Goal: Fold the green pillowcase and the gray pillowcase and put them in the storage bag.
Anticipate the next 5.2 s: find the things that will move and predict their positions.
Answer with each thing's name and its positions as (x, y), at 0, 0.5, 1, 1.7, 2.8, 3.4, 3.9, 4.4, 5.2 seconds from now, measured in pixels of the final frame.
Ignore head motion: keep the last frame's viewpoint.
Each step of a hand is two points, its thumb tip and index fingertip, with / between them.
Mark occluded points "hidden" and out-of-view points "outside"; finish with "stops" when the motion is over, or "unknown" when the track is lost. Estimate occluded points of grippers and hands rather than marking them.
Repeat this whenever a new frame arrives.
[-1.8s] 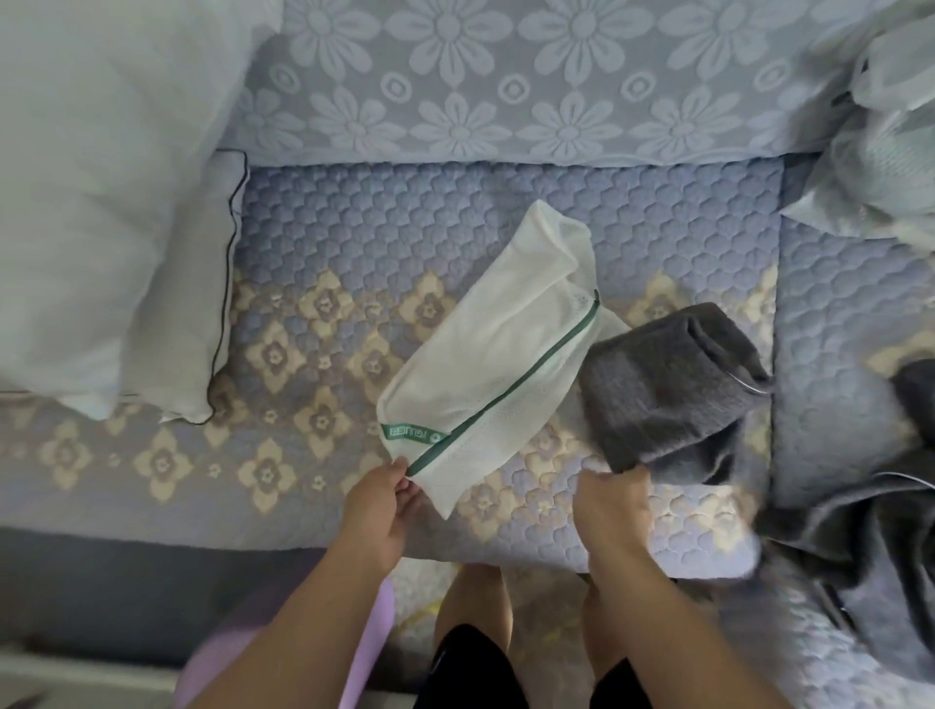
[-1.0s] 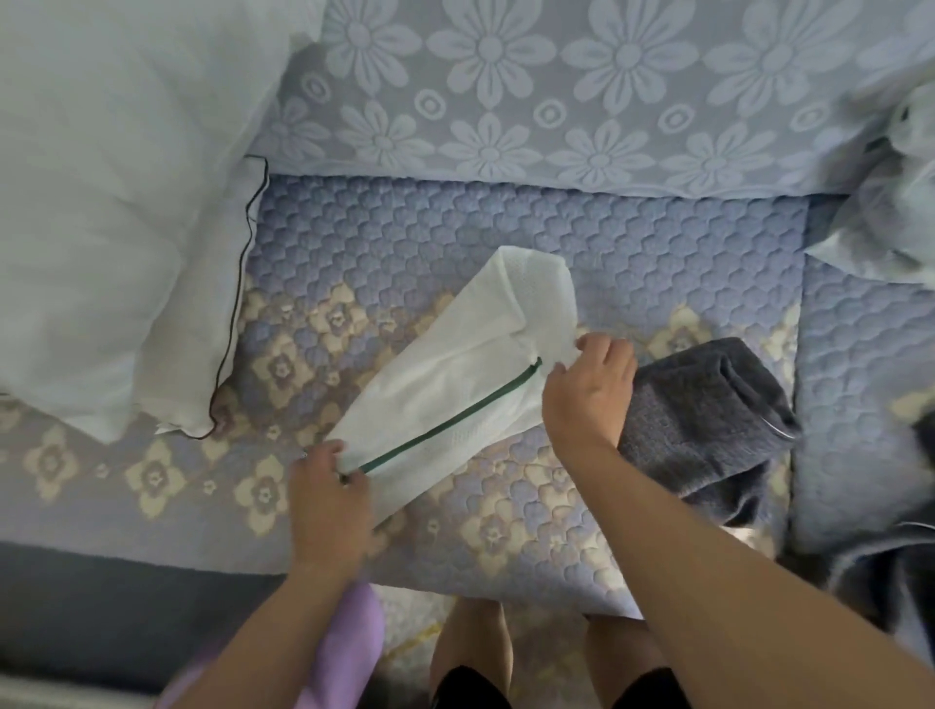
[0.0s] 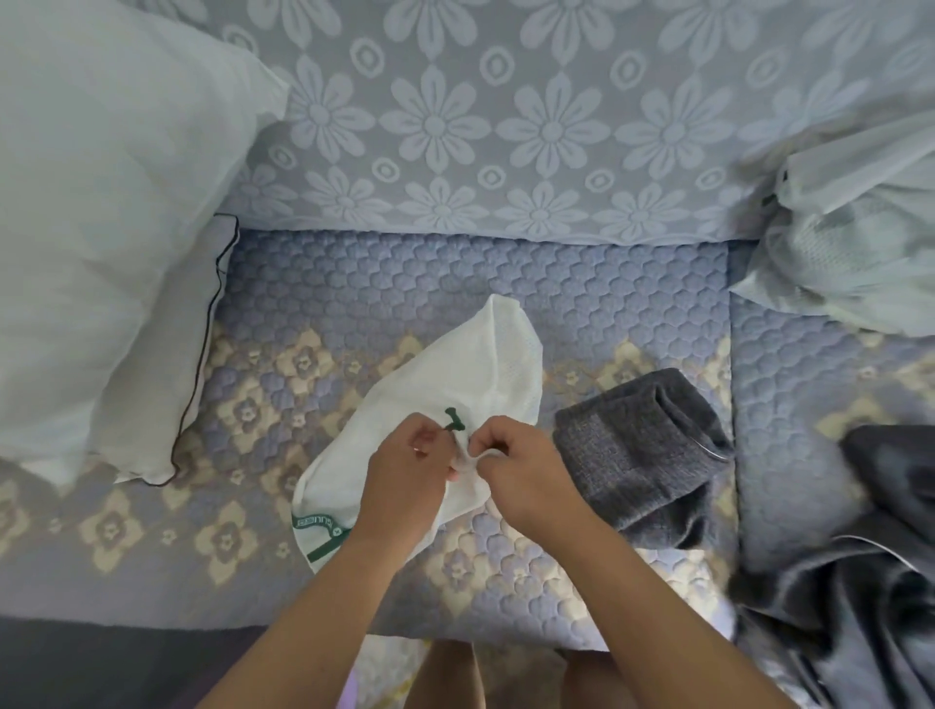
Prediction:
white mesh bag with green zipper: (438, 402) (436, 402) (436, 401) (430, 425) (489, 426) (494, 428) (489, 425) (514, 409) (504, 406)
gray pillowcase: (643, 453) (643, 453) (643, 453) (643, 453) (643, 453) (675, 455) (737, 553) (494, 641) (517, 512)
left hand: (440, 437)/(453, 452) (447, 447)/(466, 440) (465, 470)/(470, 466) (437, 468)/(432, 491) (306, 538)/(310, 558) (483, 576)/(482, 542) (467, 515)/(465, 528) (464, 479)/(466, 502) (403, 532)/(403, 528)
right hand: (492, 463)/(472, 460) (491, 471)/(456, 465) (471, 468)/(477, 450) (544, 409)/(549, 417) (655, 485)/(658, 507) (660, 439)/(693, 457) (765, 550)/(740, 518) (505, 651)/(493, 605) (543, 517)/(529, 497)

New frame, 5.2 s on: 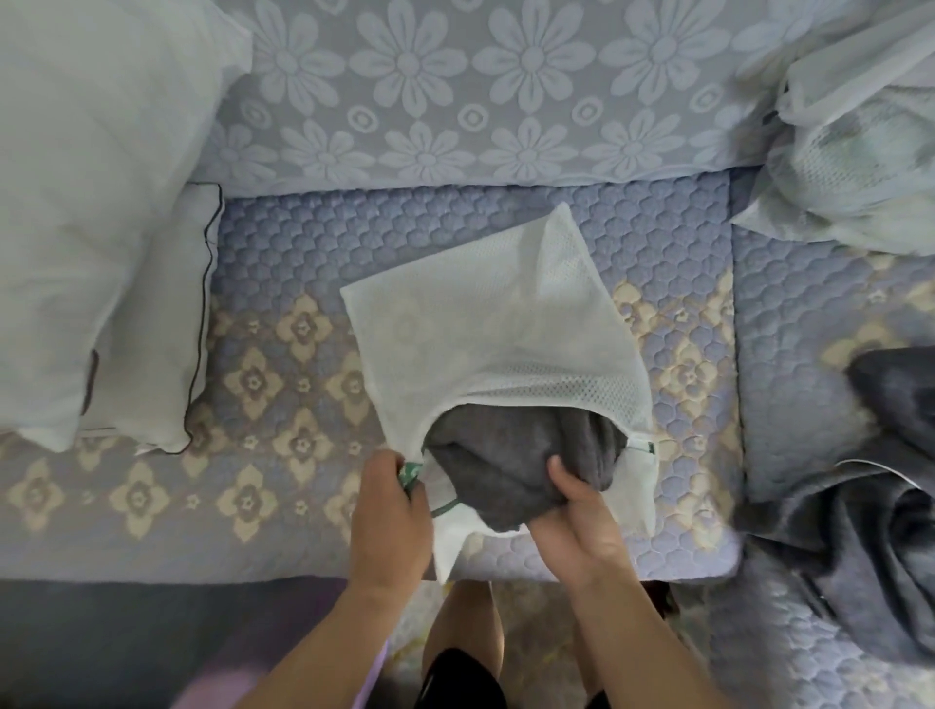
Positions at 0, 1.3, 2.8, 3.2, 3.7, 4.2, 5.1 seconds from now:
white mesh bag with green zipper: (497, 351) (522, 356) (626, 454) stops
gray pillowcase: (519, 456) (556, 319) hidden hidden hidden hidden hidden
gray pillowcase: (862, 504) (862, 504) (862, 504) outside hidden hidden hidden
left hand: (409, 480)/(408, 476) (403, 447)/(416, 453) (563, 596)/(567, 601) outside unknown
right hand: (543, 458)/(530, 441) (622, 426)/(635, 434) outside outside unknown

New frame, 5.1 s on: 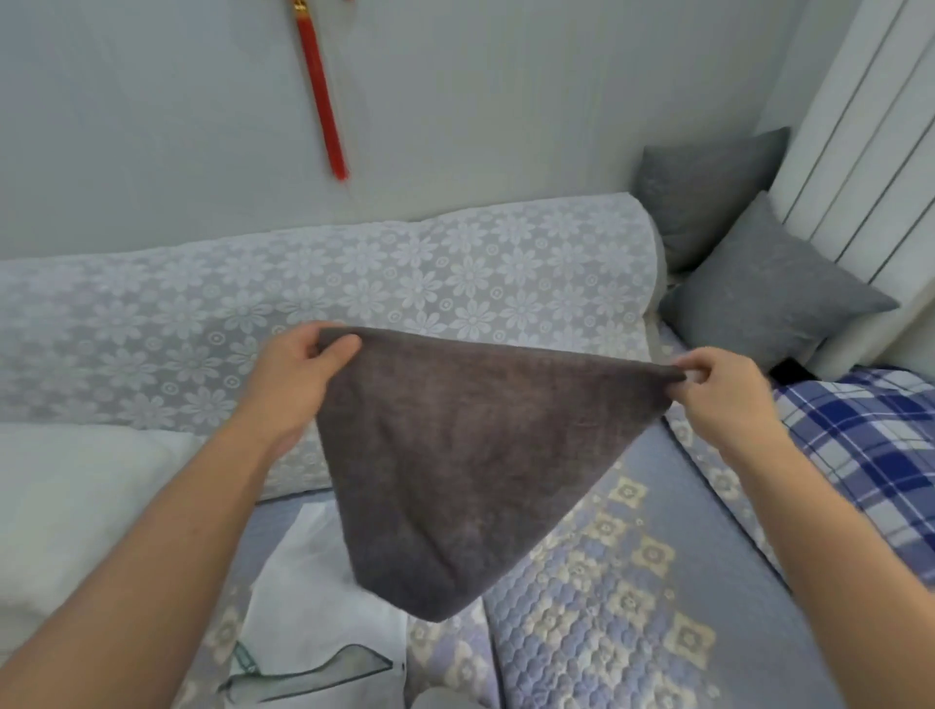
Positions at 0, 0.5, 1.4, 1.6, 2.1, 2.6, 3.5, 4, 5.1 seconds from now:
gray pillowcase: (467, 453) (532, 486) (546, 500) (477, 563) (433, 586) (461, 592) (462, 600) (471, 558) (299, 580)
left hand: (357, 340)/(364, 335) (420, 546)/(390, 561) (337, 525)/(342, 524) (438, 490)/(445, 477) (462, 487)/(481, 474) (473, 487)/(490, 473) (503, 502)/(507, 492) (389, 402)/(394, 394) (301, 489)/(295, 484)
right hand: (664, 384)/(663, 367) (606, 286)/(599, 303) (703, 413)/(697, 397) (606, 426)/(596, 429) (498, 486)/(484, 524) (501, 499)/(513, 559) (519, 502)/(517, 535) (628, 578)/(632, 601) (330, 628)/(331, 572)

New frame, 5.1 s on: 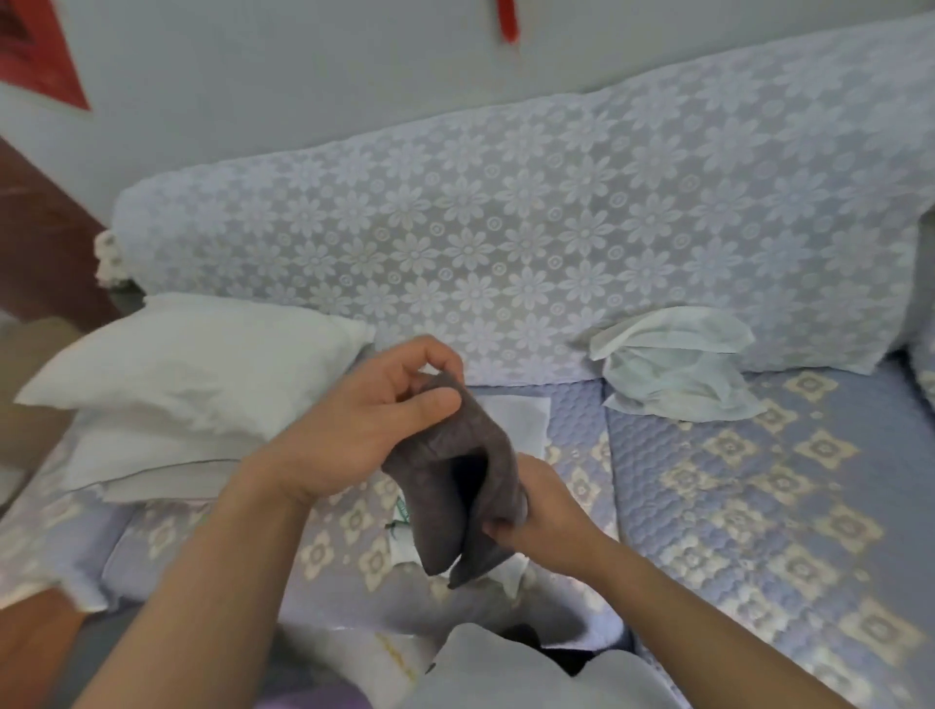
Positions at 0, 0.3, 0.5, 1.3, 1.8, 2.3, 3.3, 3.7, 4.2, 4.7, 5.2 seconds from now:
white mesh bag with green zipper: (511, 439) (511, 439) (511, 439) (511, 439) (511, 439) (511, 439) (511, 439) (511, 439) (511, 439) (461, 467) (450, 447)
gray pillowcase: (456, 475) (378, 475) (373, 518) (442, 540) (480, 532) (490, 577) (545, 568) (523, 557) (544, 558) (567, 547) (456, 519)
left hand: (470, 399)/(464, 393) (280, 342)/(279, 340) (352, 398)/(349, 396) (284, 434)/(281, 436) (353, 496)/(359, 495) (381, 554)/(368, 553) (441, 543)/(446, 532) (456, 575)/(474, 560) (411, 542)/(421, 531) (423, 518)/(425, 517) (414, 470)/(412, 477)
right hand: (481, 521)/(482, 471) (435, 487)/(473, 423) (388, 432)/(393, 394) (591, 478)/(593, 485) (607, 504)/(601, 492) (591, 580)/(627, 573) (556, 554)/(559, 550) (509, 571)/(520, 549) (520, 581)/(540, 541) (546, 552)/(540, 539) (461, 499)/(463, 481)

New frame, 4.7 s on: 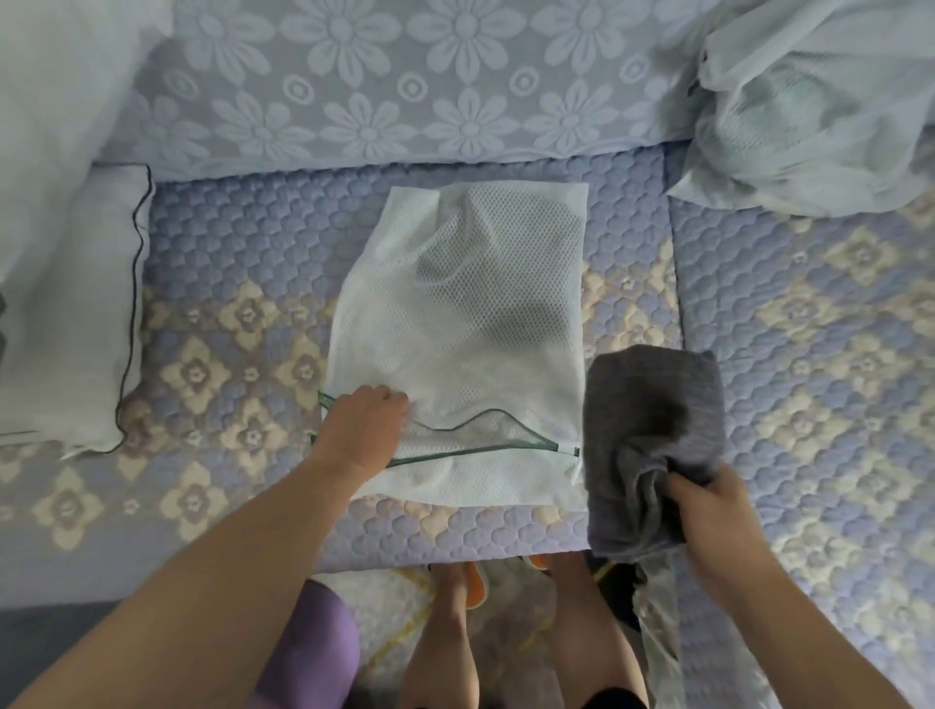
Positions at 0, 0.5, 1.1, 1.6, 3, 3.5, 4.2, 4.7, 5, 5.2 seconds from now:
white mesh bag with green zipper: (460, 336) (425, 293) (342, 340) (393, 364) outside hidden hidden hidden hidden hidden
gray pillowcase: (652, 446) (451, 418) (417, 454) (426, 445) hidden hidden hidden hidden hidden hidden
left hand: (390, 423)/(392, 421) (374, 363)/(371, 376) (338, 459)/(345, 460) (313, 438)/(316, 461) (312, 663)/(333, 637) outside/(399, 668) (379, 682)/(403, 679) (378, 588)/(422, 595) (354, 568)/(378, 606) (237, 513)/(281, 526)
right hand: (659, 483)/(644, 461) (483, 406)/(476, 367) (447, 449)/(428, 451) (536, 453)/(537, 460) (761, 642)/(748, 647) outside/(355, 666) (392, 690)/(386, 646) (390, 660)/(391, 602) (483, 571)/(485, 559) (658, 569)/(669, 542)

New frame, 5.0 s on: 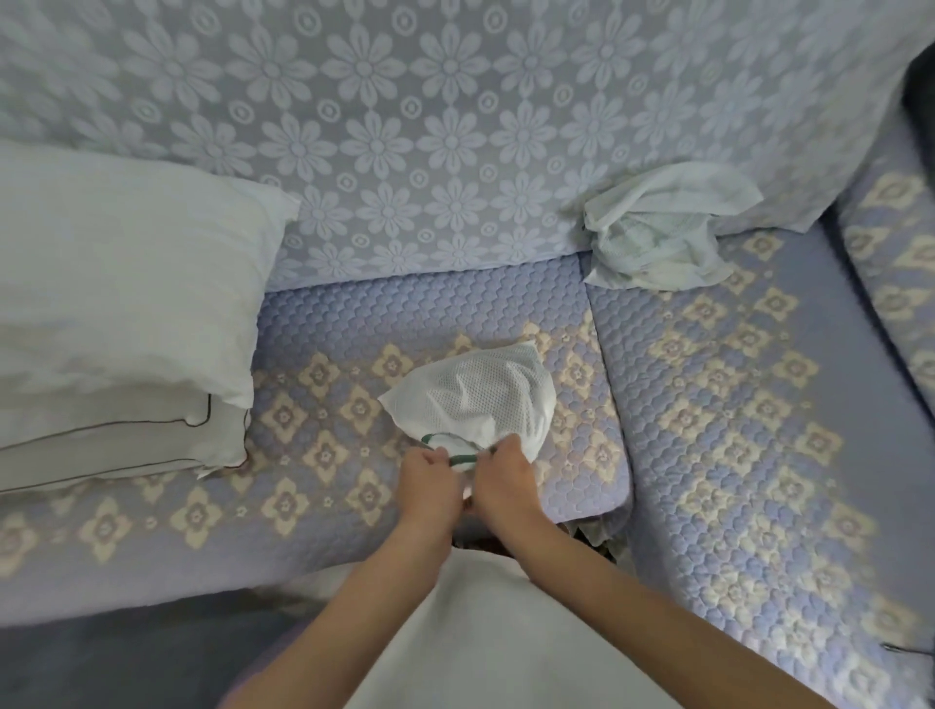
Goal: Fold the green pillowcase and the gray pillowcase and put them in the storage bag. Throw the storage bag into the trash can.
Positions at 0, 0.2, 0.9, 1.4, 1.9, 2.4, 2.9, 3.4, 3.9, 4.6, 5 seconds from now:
white mesh bag with green zipper: (475, 409) (481, 421) (569, 394) (576, 344) (560, 372) (535, 440) outside outside outside outside hidden
white mesh bag with green zipper: (662, 227) (662, 227) (662, 227) (662, 227) (679, 232) (694, 401) (572, 487) (187, 606) outside outside outside
left hand: (437, 455)/(450, 466) (397, 422)/(413, 428) (489, 326)/(474, 330) (532, 325)/(535, 321) (529, 382)/(530, 378) (496, 473)/(503, 477) (208, 692)/(231, 672) outside outside outside unknown
right hand: (492, 454)/(492, 454) (578, 468)/(586, 461) (677, 403)/(671, 408) (688, 212)/(667, 206) (664, 228)/(649, 220) (670, 330)/(678, 354) (539, 423)/(517, 416) outside outside outside unknown

